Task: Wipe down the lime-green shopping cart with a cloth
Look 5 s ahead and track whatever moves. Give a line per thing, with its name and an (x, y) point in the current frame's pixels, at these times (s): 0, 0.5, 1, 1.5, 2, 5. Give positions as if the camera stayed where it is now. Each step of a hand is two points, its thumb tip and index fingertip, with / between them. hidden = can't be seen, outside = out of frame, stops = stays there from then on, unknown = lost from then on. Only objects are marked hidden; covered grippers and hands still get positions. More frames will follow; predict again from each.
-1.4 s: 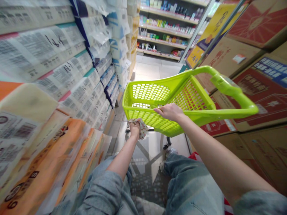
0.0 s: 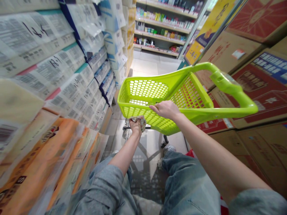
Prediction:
patterned beige cloth: (140, 123) (140, 124) (140, 124) (145, 123) (143, 125) (153, 128)
left hand: (141, 116)/(135, 117) (140, 118)/(135, 119) (142, 119)/(136, 120) (144, 118)/(139, 119) (142, 119)/(138, 120) (152, 123)/(149, 124)

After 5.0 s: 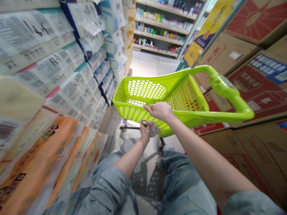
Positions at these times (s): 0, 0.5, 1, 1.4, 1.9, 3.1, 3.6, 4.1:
lime-green shopping cart: (162, 100) (162, 100) (162, 100) (162, 100) (165, 102) (171, 105) (176, 107) (174, 113)
patterned beige cloth: (152, 127) (154, 126) (152, 127) (152, 128) (141, 125) (123, 121) (146, 138) (163, 156)
left hand: (151, 122)/(148, 123) (152, 119)/(150, 122) (150, 121)/(148, 123) (151, 122)/(149, 124) (139, 126)/(138, 122) (121, 117)/(125, 116) (143, 132)/(145, 129) (156, 152)/(159, 145)
right hand: (144, 107)/(153, 111) (144, 106)/(153, 111) (144, 107)/(153, 112) (144, 107)/(154, 112) (146, 109)/(154, 114) (155, 112)/(160, 117) (176, 110)/(176, 113) (178, 119)/(175, 118)

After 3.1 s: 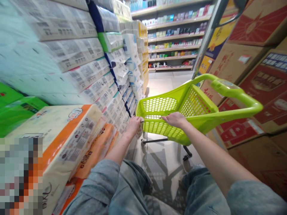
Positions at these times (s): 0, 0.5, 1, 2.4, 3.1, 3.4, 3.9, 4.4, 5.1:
lime-green shopping cart: (176, 111) (181, 112) (179, 117) (178, 122) (173, 121) stops
patterned beige cloth: (140, 125) (158, 139) (173, 153) (187, 167) (189, 137) (192, 127) (194, 128) (204, 120) (194, 151)
left hand: (139, 122)/(142, 122) (155, 133)/(157, 132) (166, 149)/(169, 144) (182, 161)/(180, 155) (170, 146)/(164, 149) (173, 148)/(167, 151) (174, 146)/(168, 150) (175, 145)/(169, 149) (175, 144)/(170, 147)
right hand: (162, 117)/(169, 122) (183, 115)/(185, 118) (184, 122)/(184, 123) (196, 154)/(188, 152) (189, 133)/(191, 136) (193, 122)/(196, 125) (193, 128)/(200, 128) (206, 130)/(199, 127) (195, 165)/(193, 154)

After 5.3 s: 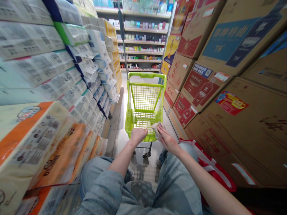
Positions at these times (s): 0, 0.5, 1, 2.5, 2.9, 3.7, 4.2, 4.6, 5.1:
lime-green shopping cart: (144, 110) (144, 111) (141, 108) (139, 108) (139, 108) (144, 105) (146, 102) (144, 100) (144, 101)
patterned beige cloth: (157, 129) (157, 130) (156, 125) (152, 125) (157, 123) (154, 129) (159, 121) (161, 118) (159, 118)
left hand: (146, 130)/(143, 133) (148, 129)/(144, 133) (139, 126)/(135, 132) (145, 126)/(141, 129) (145, 126)/(141, 129) (155, 122)/(149, 126) (159, 118)/(152, 122) (156, 116)/(149, 121) (156, 116)/(149, 120)
right hand: (161, 138)/(157, 128) (155, 132)/(154, 133) (152, 129)/(151, 129) (148, 128)/(146, 125) (154, 127)/(150, 122) (154, 130)/(153, 128) (159, 122)/(157, 119) (162, 119)/(160, 116) (159, 118)/(157, 115)

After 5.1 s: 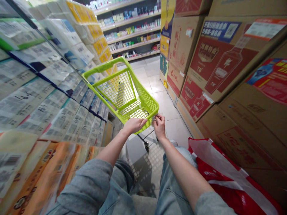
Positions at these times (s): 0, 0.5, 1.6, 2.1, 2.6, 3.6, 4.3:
patterned beige cloth: (155, 121) (149, 119) (152, 120) (151, 122) (148, 124) (145, 126) (153, 122)
left hand: (147, 120)/(142, 125) (145, 116)/(141, 121) (145, 117)/(141, 122) (144, 116)/(140, 122) (144, 116)/(141, 121) (145, 114)/(142, 119) (144, 117)/(139, 121)
right hand: (155, 120)/(152, 117) (151, 120)/(148, 117) (153, 118)/(152, 115) (151, 120)/(149, 118) (149, 122)/(146, 121) (144, 126)/(140, 124) (155, 119)/(153, 118)

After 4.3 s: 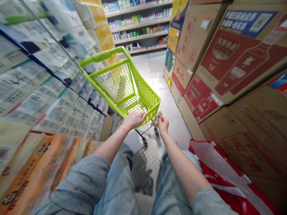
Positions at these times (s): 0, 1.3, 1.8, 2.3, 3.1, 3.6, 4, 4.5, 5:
patterned beige cloth: (156, 120) hidden hidden (149, 129) (148, 127) (152, 123) (150, 123) (166, 111) (145, 127)
left hand: (148, 115)/(142, 119) (142, 123)/(137, 125) (144, 122)/(138, 123) (145, 120)/(139, 122) (147, 116)/(142, 119) (147, 116)/(142, 119) (147, 116)/(142, 118) (148, 117)/(142, 120) (148, 121)/(144, 121)

